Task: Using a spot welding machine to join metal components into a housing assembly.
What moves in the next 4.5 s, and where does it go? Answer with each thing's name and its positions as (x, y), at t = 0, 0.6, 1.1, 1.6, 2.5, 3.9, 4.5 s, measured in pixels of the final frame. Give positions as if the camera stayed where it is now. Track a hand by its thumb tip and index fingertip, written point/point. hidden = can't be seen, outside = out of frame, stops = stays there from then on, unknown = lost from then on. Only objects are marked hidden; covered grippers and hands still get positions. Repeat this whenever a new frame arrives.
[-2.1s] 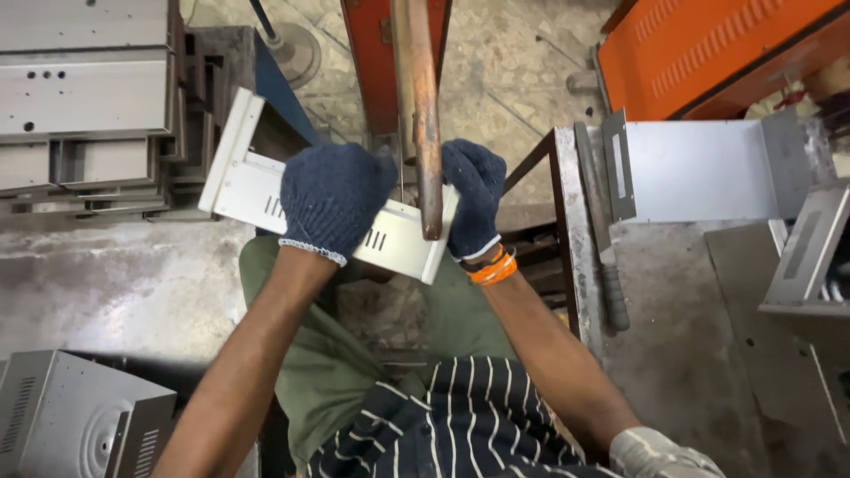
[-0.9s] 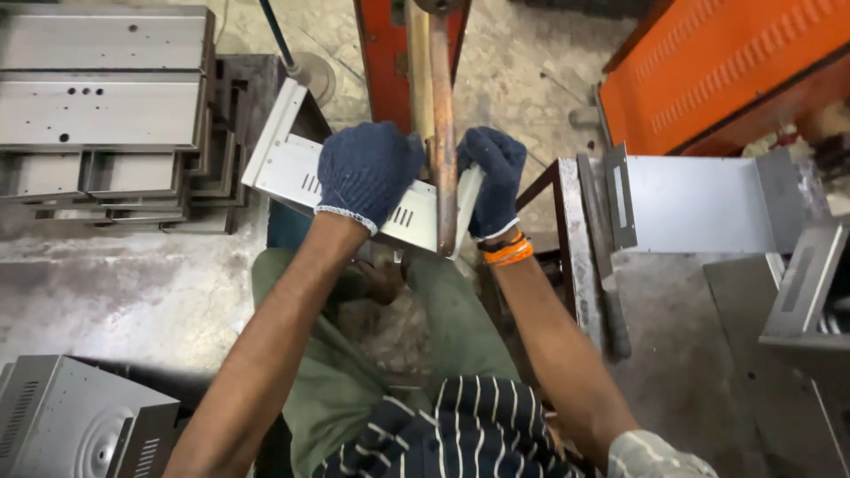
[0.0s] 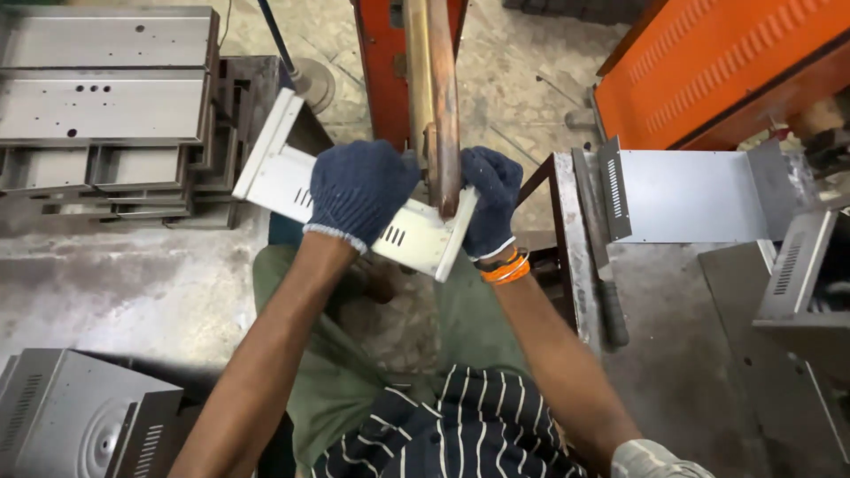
welded metal housing with vents and two side walls: (356, 202) (350, 271) (346, 199) (343, 186) (349, 308) outside outside
left hand: (411, 158)/(387, 177) (411, 219)/(382, 244) (405, 149)/(377, 169) (402, 151)/(378, 167) (409, 257)/(389, 293) (730, 422)/(676, 472) outside
right hand: (459, 174)/(464, 161) (479, 214)/(466, 242) (462, 159)/(450, 170) (462, 160)/(458, 162) (485, 246)/(473, 275) outside/(824, 477) outside

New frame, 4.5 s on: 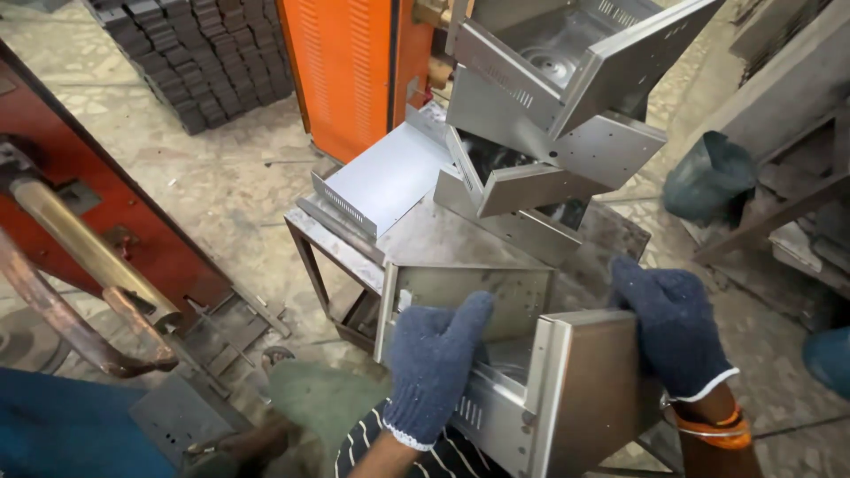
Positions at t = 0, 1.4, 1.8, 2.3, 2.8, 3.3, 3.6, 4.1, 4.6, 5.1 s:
welded metal housing with vents and two side walls: (511, 372) outside outside outside outside outside outside outside hidden hidden
left hand: (482, 300)/(477, 350) (552, 37)/outside (511, 56)/(491, 19) (486, 82)/(482, 71) (473, 96)/(473, 95) (448, 124)/(448, 121) (389, 199)/(388, 188) (170, 433)/(177, 411) outside outside
right hand: (618, 280)/(613, 289) outside outside outside outside outside (394, 132)/(407, 117) (210, 399)/(215, 383) outside outside

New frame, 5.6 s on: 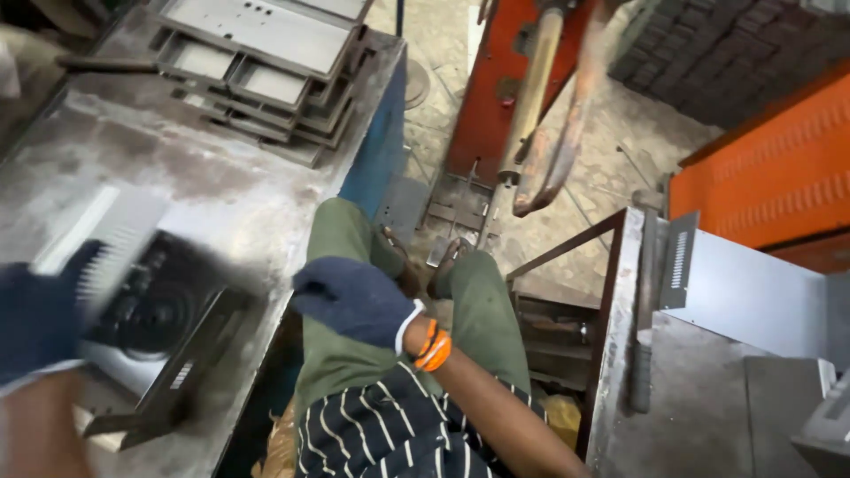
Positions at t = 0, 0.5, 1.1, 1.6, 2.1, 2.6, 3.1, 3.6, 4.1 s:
vented metal housing panel with embossed rings: (73, 272) (232, 267) (651, 146) (754, 274) (612, 192) (617, 196) (606, 197) (592, 182) (578, 176)
left hand: (153, 301)/(113, 314) (239, 334)/(250, 253) (558, 323)/(531, 251) (665, 365)/(663, 349) (573, 307)/(576, 290) (536, 271)/(541, 259) (395, 190)/(392, 187) (268, 92)/(261, 35) (263, 110)/(257, 64)
right hand: (298, 306)/(300, 286) (284, 335)/(275, 228) (765, 337)/(755, 289) (662, 363)/(633, 326) (586, 312)/(589, 297) (577, 305)/(586, 291) (560, 294)/(562, 281) (546, 293)/(542, 277) (533, 284)/(531, 270)

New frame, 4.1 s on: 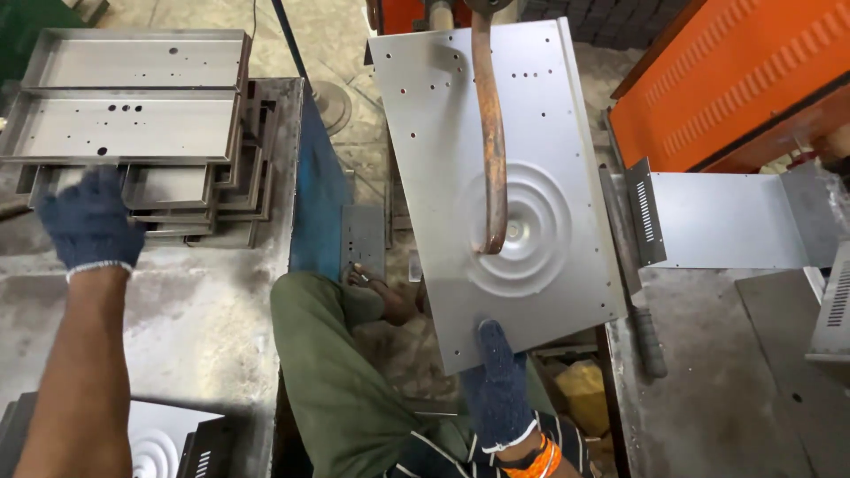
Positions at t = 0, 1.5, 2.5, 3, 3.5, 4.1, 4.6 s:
shallow rectangular metal side panel with holes: (122, 126) (301, 244) (369, 269) (389, 255) (388, 246) (390, 223) (386, 224)
left hand: (139, 223)/(107, 180) (353, 265)/(353, 254) (395, 286)/(403, 293) (350, 250)/(398, 240) (353, 238)/(408, 240) (362, 217)/(405, 206) (422, 276)/(379, 242)
right hand: (488, 327)/(482, 307) (514, 336)/(501, 313) (495, 350)/(498, 312) (494, 362)/(506, 320) (508, 345)/(504, 312) (504, 343)/(504, 307) (497, 364)/(504, 318)

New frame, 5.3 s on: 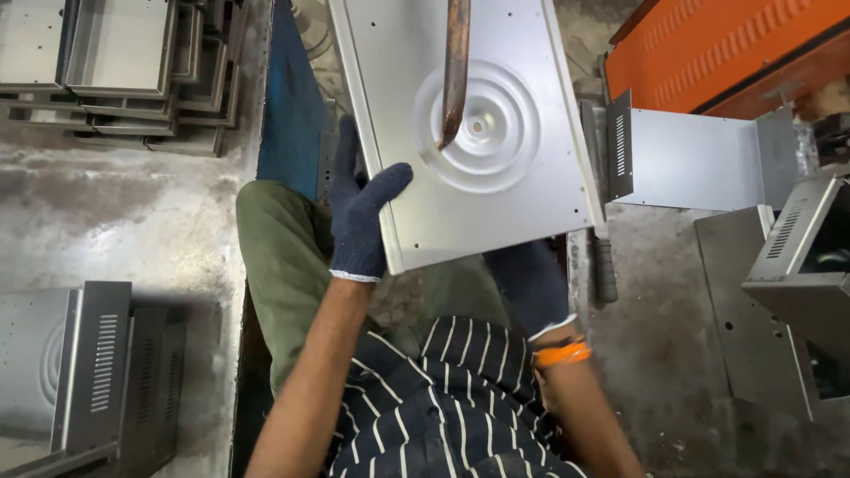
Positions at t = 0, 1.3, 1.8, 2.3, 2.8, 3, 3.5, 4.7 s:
vented metal housing panel with embossed rings: (465, 100) (536, 24) (509, 42) (425, 79) (396, 86) (434, 90) (563, 94) (581, 95)
shallow rectangular metal side panel with holes: (361, 119) (429, 44) (402, 65) (359, 156) (378, 199) (414, 201) (534, 208) (571, 204)
left hand: (401, 172)/(357, 118) (449, 71)/(416, 18) (437, 114)/(399, 62) (445, 182)/(365, 170) (213, 112)/(196, 85) (253, 116)/(257, 96) (415, 114)/(403, 68) (491, 201)/(419, 89)
right hand: (510, 257)/(507, 229) (623, 126)/(608, 107) (621, 114)/(603, 97) (573, 135)/(571, 106) (537, 136)/(525, 120) (575, 143)/(565, 129) (692, 168)/(686, 153) (711, 133)/(704, 121)

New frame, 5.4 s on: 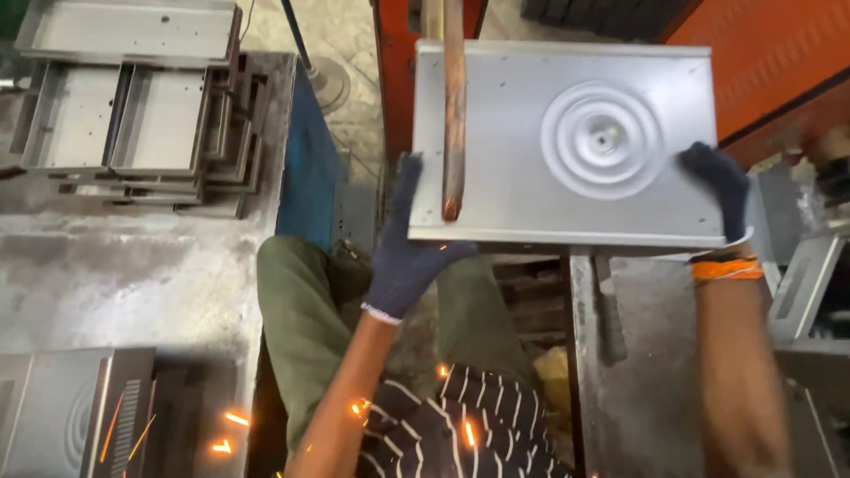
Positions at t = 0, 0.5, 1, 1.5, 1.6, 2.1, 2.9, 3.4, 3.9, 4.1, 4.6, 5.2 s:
vented metal housing panel with embossed rings: (564, 143) (521, 139) (499, 133) (491, 138) (478, 137) (425, 156) (384, 144) (426, 148) (500, 158) (494, 178) (521, 180) (526, 187)
shallow rectangular metal side panel with holes: (564, 243) (518, 242) (497, 232) (489, 237) (470, 236) (422, 255) (373, 241) (413, 248) (442, 207) (430, 204) (435, 206) (437, 216)
left hand: (476, 249)/(416, 161) (439, 243)/(387, 164) (418, 236)/(365, 160) (401, 238)/(355, 168) (386, 241)/(342, 169) (341, 253)/(296, 188) (287, 245)/(239, 182) (243, 216)/(261, 179) (403, 190)/(400, 190) (425, 152)/(413, 140) (433, 141)/(433, 142) (422, 144)/(430, 154)
right hand: (703, 164)/(693, 153) (660, 159)/(653, 145) (640, 141)/(629, 140) (622, 161)/(610, 151) (610, 163)/(598, 151) (568, 158)/(552, 144) (510, 157)/(492, 139) (566, 168)/(552, 155) (566, 207)/(555, 202) (556, 157)/(576, 127) (477, 143)/(510, 171) (475, 159)/(512, 181)

